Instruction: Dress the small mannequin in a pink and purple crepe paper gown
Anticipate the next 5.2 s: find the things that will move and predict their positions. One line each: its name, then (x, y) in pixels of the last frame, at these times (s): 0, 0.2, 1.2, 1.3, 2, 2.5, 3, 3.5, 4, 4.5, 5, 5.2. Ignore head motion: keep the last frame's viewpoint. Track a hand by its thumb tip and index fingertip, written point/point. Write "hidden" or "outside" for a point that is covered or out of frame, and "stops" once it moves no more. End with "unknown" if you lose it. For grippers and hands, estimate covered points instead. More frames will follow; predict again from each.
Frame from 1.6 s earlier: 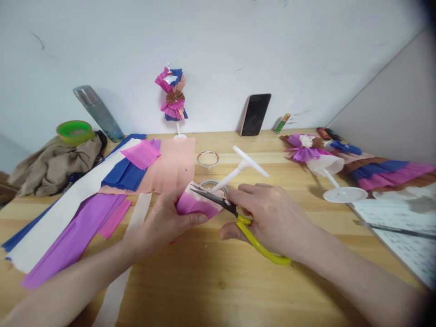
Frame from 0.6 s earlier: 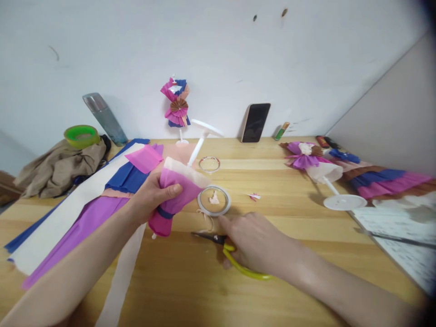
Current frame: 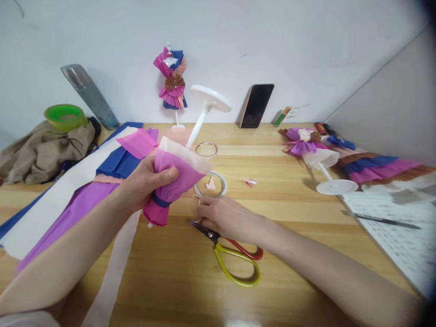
small mannequin in pink and purple gown with blue sash: (177, 173) (176, 170) (180, 179) (181, 179) (181, 182) (177, 186) (156, 206) (166, 212) (170, 215) stops
scissors with red and yellow handles: (223, 246) (223, 246) (223, 246) (223, 246) (223, 246) (217, 245) (233, 194) (232, 209) (227, 213) (228, 214) stops
pale crepe paper trimming: (198, 199) (200, 195) hidden hidden (212, 184) (206, 180) hidden hidden hidden hidden hidden hidden
left hand: (184, 171)/(180, 171) (182, 169)/(179, 170) (186, 173)/(188, 177) (188, 174)/(190, 178) (182, 170)/(189, 178) (164, 171)/(187, 182) (149, 194)/(167, 201) (165, 202)/(175, 209) (167, 205)/(180, 210) (170, 205)/(181, 213) (172, 207)/(182, 210) (171, 207)/(180, 209)
right hand: (206, 217)/(205, 222) (209, 193)/(208, 198) (210, 179)/(209, 186) (210, 182)/(212, 190) (216, 173)/(227, 183) (241, 253)/(213, 237) (240, 214)/(218, 191) (215, 226)/(214, 204) (206, 232)/(206, 205) (207, 235)/(207, 207) (207, 236)/(214, 214) (207, 233)/(229, 218)

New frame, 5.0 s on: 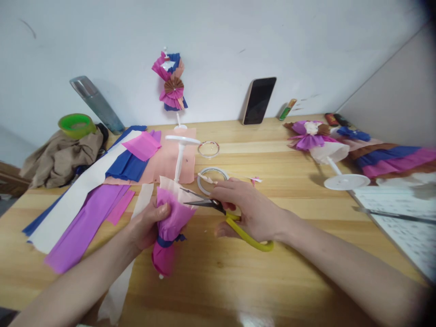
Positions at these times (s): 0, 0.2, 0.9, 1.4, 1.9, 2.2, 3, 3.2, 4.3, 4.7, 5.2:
small mannequin in pink and purple gown with blue sash: (172, 214) (172, 214) (169, 208) (169, 207) (170, 208) (171, 208) (172, 206) (166, 201) (174, 210) stops
scissors with red and yellow handles: (228, 213) (228, 213) (232, 210) (230, 211) (231, 211) (229, 211) (240, 192) (238, 187) (231, 210) stops
left hand: (172, 206)/(183, 209) (171, 207)/(182, 208) (168, 208)/(173, 206) (171, 209)/(173, 206) (178, 213)/(174, 209) (180, 216)/(177, 206) (180, 210)/(175, 208) (173, 197)/(171, 198) (183, 211)/(183, 201) (183, 215)/(182, 206) (186, 214)/(183, 204)
right hand: (205, 233)/(213, 212) (205, 230)/(228, 216) (208, 217)/(235, 213) (211, 230)/(222, 211) (210, 228)/(218, 208) (210, 228)/(216, 208) (214, 195)/(234, 197) (225, 195)/(231, 191) (212, 226)/(217, 204) (211, 227)/(226, 213) (209, 225)/(229, 215)

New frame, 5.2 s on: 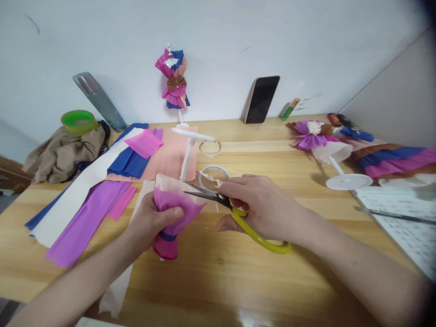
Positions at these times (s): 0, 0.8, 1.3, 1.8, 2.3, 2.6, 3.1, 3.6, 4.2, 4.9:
small mannequin in pink and purple gown with blue sash: (176, 205) (177, 203) (160, 196) (173, 207) (197, 207) (202, 215) (186, 195) (184, 201) (179, 205) (202, 196)
scissors with red and yellow handles: (234, 209) (240, 199) (212, 223) (216, 215) (226, 231) (226, 231) (226, 231) (220, 212) (247, 200) (249, 193)
left hand: (188, 209)/(185, 200) (185, 207)/(180, 201) (159, 190)/(169, 195) (179, 220)/(180, 209) (208, 218)/(198, 218) (203, 217)/(198, 221) (202, 203)/(194, 203) (196, 197)/(191, 196) (186, 196)/(184, 196) (211, 206)/(208, 202)
right hand: (211, 221)/(231, 211) (215, 205)/(233, 203) (223, 225)/(213, 221) (225, 219)/(214, 214) (224, 206)/(208, 203) (215, 207)/(207, 208) (226, 266)/(232, 259) (246, 212)/(232, 217) (262, 205)/(248, 199) (241, 221)/(227, 181)

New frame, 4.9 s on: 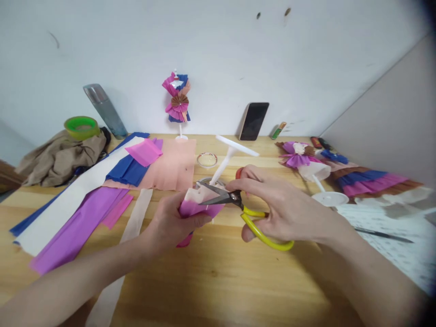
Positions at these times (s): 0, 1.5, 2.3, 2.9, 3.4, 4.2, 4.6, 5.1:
small mannequin in pink and purple gown with blue sash: (200, 205) (204, 216) stops
scissors with red and yellow handles: (244, 204) (244, 215) (257, 204) (244, 206) stops
left hand: (209, 215)/(206, 211) (216, 224)/(215, 212) (215, 226)/(206, 219) (221, 228)/(214, 218) (219, 228)/(214, 217) (218, 229)/(209, 221) stops
right hand: (235, 231)/(224, 192) (229, 229)/(224, 203) (232, 223)/(242, 202) (234, 215)/(227, 194) (234, 218)/(225, 198) (228, 226)/(219, 194) (228, 229)/(220, 198) (228, 228)/(220, 199)

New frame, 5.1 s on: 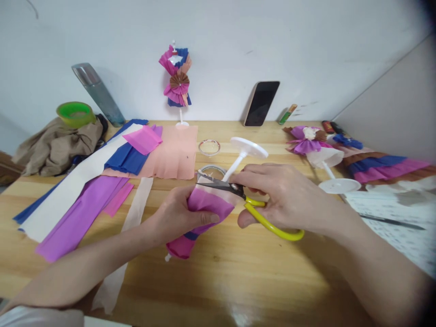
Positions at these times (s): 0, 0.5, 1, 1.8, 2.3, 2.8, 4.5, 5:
small mannequin in pink and purple gown with blue sash: (207, 204) (207, 204) (207, 202) (186, 189) (200, 193) (210, 158) (187, 203) (188, 205)
scissors with red and yellow handles: (248, 196) (248, 196) (249, 194) (216, 229) (219, 233) stops
left hand: (219, 217)/(211, 210) (220, 216)/(209, 210) (216, 214)/(204, 210) (198, 194)/(196, 181) (184, 201)/(195, 196) (164, 125)/(153, 118) (189, 168)/(196, 177) (191, 169)/(199, 179)
right hand: (231, 217)/(223, 186) (229, 218)/(220, 186) (231, 210)/(230, 189) (230, 222)/(219, 227) (227, 202)/(225, 206) (205, 210)/(211, 217) (199, 202)/(188, 200) (194, 212)/(185, 214)

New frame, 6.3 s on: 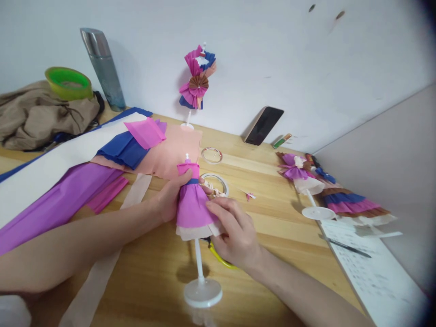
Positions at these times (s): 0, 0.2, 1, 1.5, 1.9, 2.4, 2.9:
small mannequin in pink and purple gown with blue sash: (194, 210) (194, 206) (190, 197) (187, 199) (196, 210) (192, 203) (190, 205)
left hand: (195, 169)/(203, 182) (194, 168)/(202, 180) (185, 162)/(194, 173) (186, 158)/(196, 171) (188, 156)/(207, 174) (184, 167)/(182, 163) (170, 222)/(175, 227)
right hand: (216, 222)/(205, 208) (221, 221)/(208, 211) (213, 218)/(221, 225) (197, 239)/(193, 227) (204, 265)/(197, 269) (190, 245)/(195, 253) (188, 255)/(186, 262)

